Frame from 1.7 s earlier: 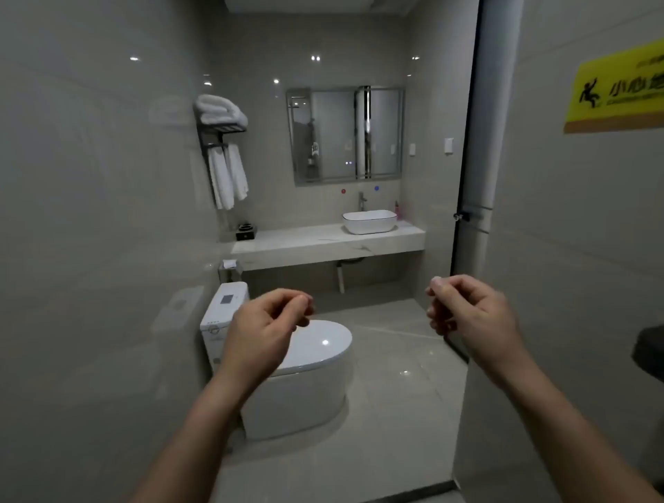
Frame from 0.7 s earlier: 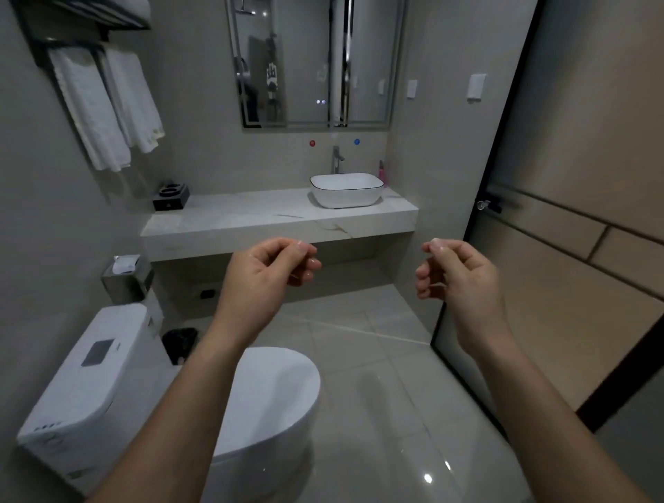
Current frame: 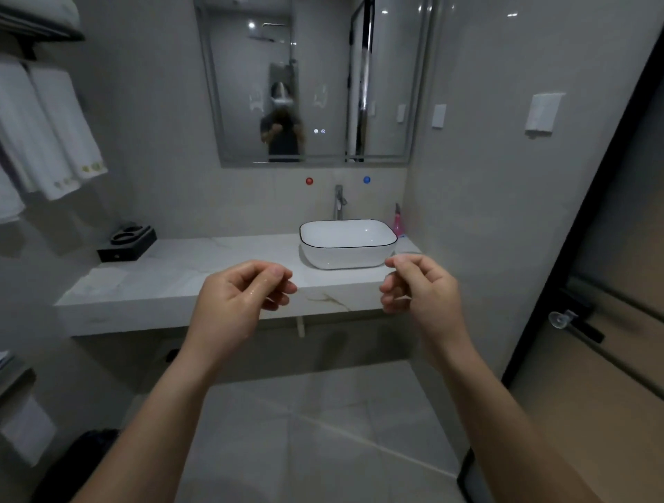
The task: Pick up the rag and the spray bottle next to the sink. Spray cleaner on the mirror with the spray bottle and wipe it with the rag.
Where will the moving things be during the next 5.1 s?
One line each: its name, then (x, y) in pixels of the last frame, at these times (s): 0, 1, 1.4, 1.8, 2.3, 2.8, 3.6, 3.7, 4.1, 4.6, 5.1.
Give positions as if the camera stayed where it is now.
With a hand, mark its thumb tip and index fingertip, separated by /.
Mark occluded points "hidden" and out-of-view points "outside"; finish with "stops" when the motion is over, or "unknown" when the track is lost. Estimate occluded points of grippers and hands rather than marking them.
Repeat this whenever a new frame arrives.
blue and white striped rag: hidden (387, 229) (387, 229) (387, 229) (387, 229) (388, 228) (378, 193) (368, 180) (325, 175) (256, 166) (246, 119)
pink spray bottle: (397, 223) (397, 223) (397, 223) (397, 223) (397, 223) (396, 221) (391, 189) (382, 181) (325, 176) (283, 154) (279, 128)
left hand: (276, 267)/(292, 276) (349, 179)/(354, 180) (361, 171)/(365, 173) (369, 177)/(372, 179) (381, 199)/(383, 201) (385, 225)/(385, 228) (371, 191)/(377, 192) (358, 178)/(365, 177) unknown
right hand: (395, 257)/(384, 265) (384, 183)/(382, 184) (390, 177)/(387, 178) (392, 183)/(390, 182) (392, 203)/(394, 203) (392, 215)/(394, 213) (388, 179)/(389, 178) (381, 172)/(380, 169) (321, 161)/(318, 157) (275, 135)/(272, 133) (269, 108)/(268, 108)

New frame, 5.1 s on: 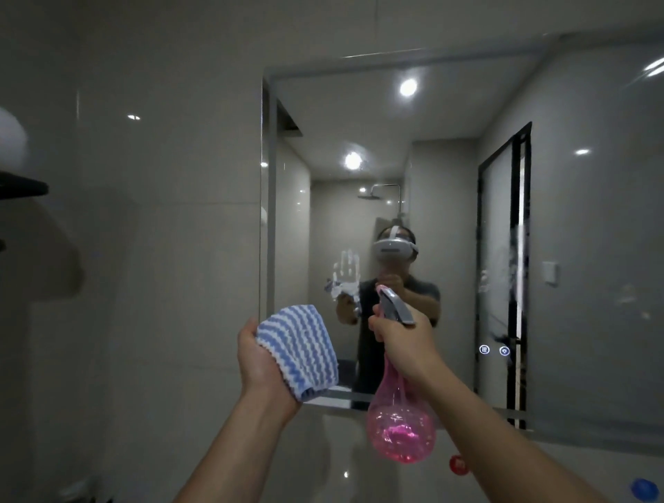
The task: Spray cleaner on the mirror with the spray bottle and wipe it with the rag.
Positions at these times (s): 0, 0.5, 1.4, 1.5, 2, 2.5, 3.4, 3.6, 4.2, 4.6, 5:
blue and white striped rag: (301, 351) (268, 334) (323, 261) (328, 294) (336, 270) (333, 243) (332, 349) (316, 254) (312, 304) (330, 364) (302, 223)
pink spray bottle: (399, 389) (344, 350) (385, 339) (388, 345) (380, 342) (380, 341) (378, 345) (381, 344) (360, 331) (355, 327) (370, 324)
left hand: (261, 318)/(306, 317) (242, 305)/(280, 305) (344, 268)/(332, 243) (348, 310)/(339, 278) (353, 289)/(351, 255) (353, 260)/(348, 226) (329, 371)/(356, 353) (330, 269)/(330, 237) (319, 323)/(332, 295) (322, 383)/(344, 357) (325, 231)/(315, 202)
right hand: (372, 320)/(370, 320) (334, 300)/(330, 298) (373, 295)/(371, 295) (374, 300)/(373, 302) (367, 299)/(365, 297) (368, 299)/(368, 297) (364, 306)/(366, 303) (369, 306)/(368, 304) (351, 296)/(346, 289) (345, 290)/(341, 290) (361, 290)/(353, 286)

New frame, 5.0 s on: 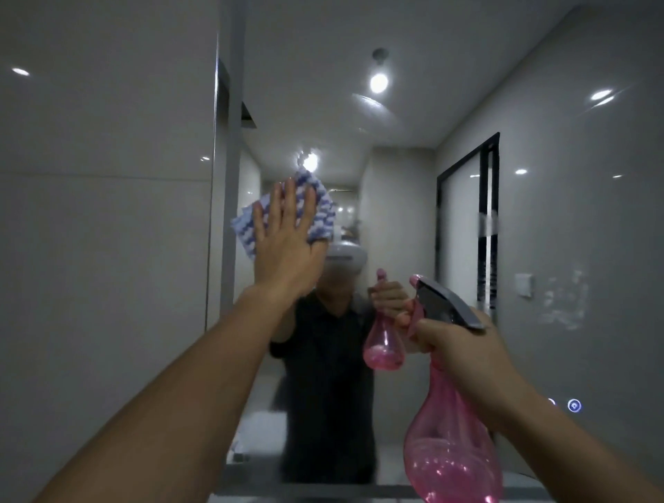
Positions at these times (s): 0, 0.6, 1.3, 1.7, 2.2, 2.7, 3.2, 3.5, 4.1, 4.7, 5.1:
blue and white striped rag: (287, 215) (279, 169) (308, 124) (366, 309) (366, 368) (326, 334) (285, 243) (357, 388) (385, 284) (421, 338) (455, 361)
pink spray bottle: (449, 410) (453, 342) (493, 338) (513, 373) (501, 401) (453, 412) (528, 428) (564, 450) outside outside outside
left hand: (321, 229)/(310, 181) (316, 184)/(303, 129) (335, 122)/(318, 77) (355, 337)/(391, 307) (366, 402)/(398, 361) (347, 366)/(358, 310) (324, 264)/(309, 209) (340, 425)/(385, 402) (401, 318)/(409, 268) (417, 368)/(449, 334) (469, 403)/(490, 359)
right hand: (409, 334)/(402, 329) (416, 301)/(401, 275) (452, 289)/(429, 267) (463, 301)/(456, 299) (457, 329)/(454, 333) (413, 331)/(401, 324) (476, 341)/(458, 318) (507, 359)/(493, 345) (619, 382)/(634, 385) (663, 383)/(655, 386) (636, 372)/(635, 371)

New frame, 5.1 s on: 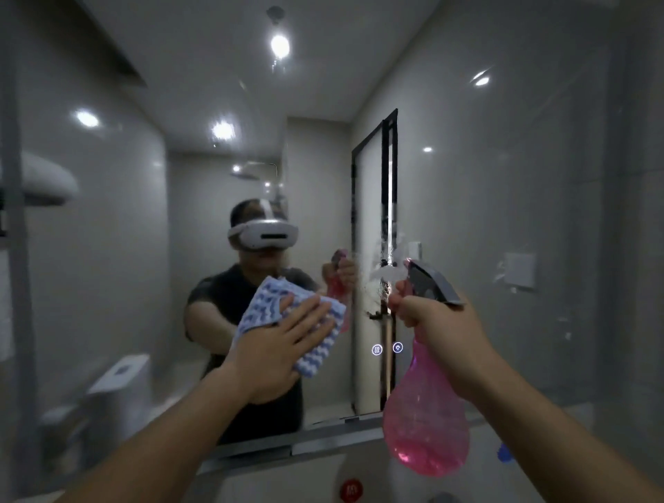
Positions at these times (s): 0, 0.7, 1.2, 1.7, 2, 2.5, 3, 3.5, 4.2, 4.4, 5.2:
blue and white striped rag: (293, 322) (315, 301) (369, 299) (383, 308) (360, 191) (353, 198) (295, 228) (310, 250) (271, 157) (398, 202) (352, 298)
pink spray bottle: (425, 380) (489, 377) (507, 349) (502, 349) (516, 346) (526, 348) (531, 360) (530, 362) (509, 300) (528, 309) (544, 363)
left hand: (300, 357)/(325, 316) (323, 333)/(342, 288) (372, 328)/(390, 288) (397, 339)/(414, 301) (394, 204)/(381, 159) (377, 223)/(375, 176) (319, 254)/(317, 205) (327, 274)/(331, 227) (301, 136)/(267, 102) (428, 223)/(430, 180) (353, 327)/(375, 297)
right hand: (397, 312)/(401, 311) (453, 314)/(446, 305) (482, 299)/(467, 295) (469, 304)/(483, 304) (482, 297)/(472, 287) (491, 296)/(483, 285) (486, 311)/(470, 288) (492, 311)/(476, 304) (470, 248)/(469, 245) (485, 259)/(490, 255) (500, 310)/(493, 297)

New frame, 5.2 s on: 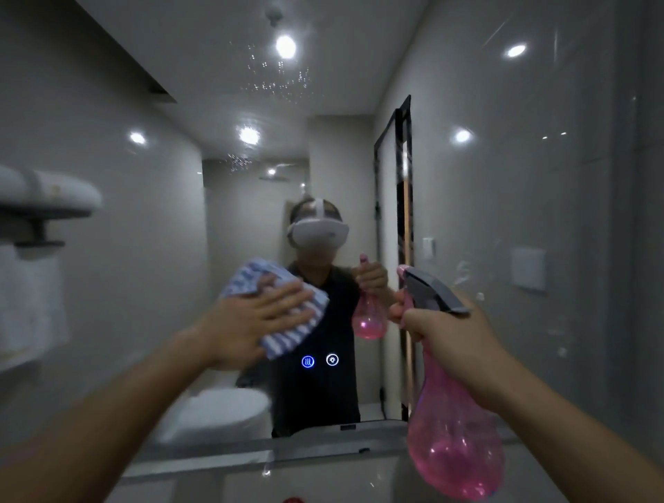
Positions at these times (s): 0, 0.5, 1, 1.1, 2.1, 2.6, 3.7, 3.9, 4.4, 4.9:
blue and white striped rag: (276, 306) (293, 283) (318, 228) (393, 251) (405, 198) (437, 258) (458, 230) (404, 162) (497, 312) (399, 230)
pink spray bottle: (449, 394) (534, 431) (624, 404) (647, 396) (649, 406) (635, 359) (562, 282) (612, 283) (627, 352) (616, 356)
left hand: (273, 338)/(306, 305) (317, 313)/(326, 267) (356, 221)/(324, 182) (425, 268)/(421, 219) (429, 219)/(431, 170) (448, 286)/(465, 250) (484, 245)/(494, 208) (426, 178)/(437, 132) (519, 346)/(542, 316) (419, 257)/(427, 203)
right hand: (403, 326)/(403, 308) (473, 341)/(474, 343) (563, 325)/(575, 321) (582, 324)/(567, 303) (594, 340)/(574, 326) (597, 317)/(553, 270) (516, 232)/(514, 229) (568, 237)/(560, 231) (591, 298)/(596, 289) (578, 301)/(568, 292)

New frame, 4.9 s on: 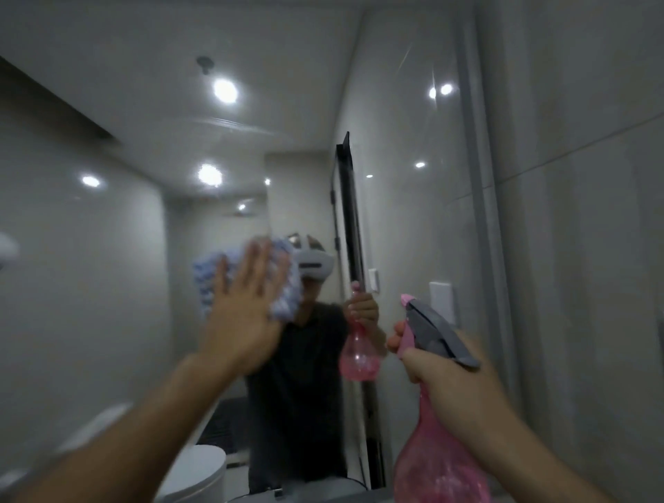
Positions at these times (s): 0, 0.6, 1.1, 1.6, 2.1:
blue and white striped rag: (249, 280) (191, 280) (278, 348) (423, 477) (449, 416)
pink spray bottle: (437, 425) outside outside outside (559, 482)
left hand: (279, 308)/(279, 250) (237, 294)/(217, 248) (314, 372)/(312, 316) outside/(454, 471) (474, 452)/(491, 412)
right hand: (404, 358)/(398, 346) (457, 464)/(449, 443) (494, 448)/(492, 425) (521, 423)/(516, 406) (521, 419)/(523, 413)

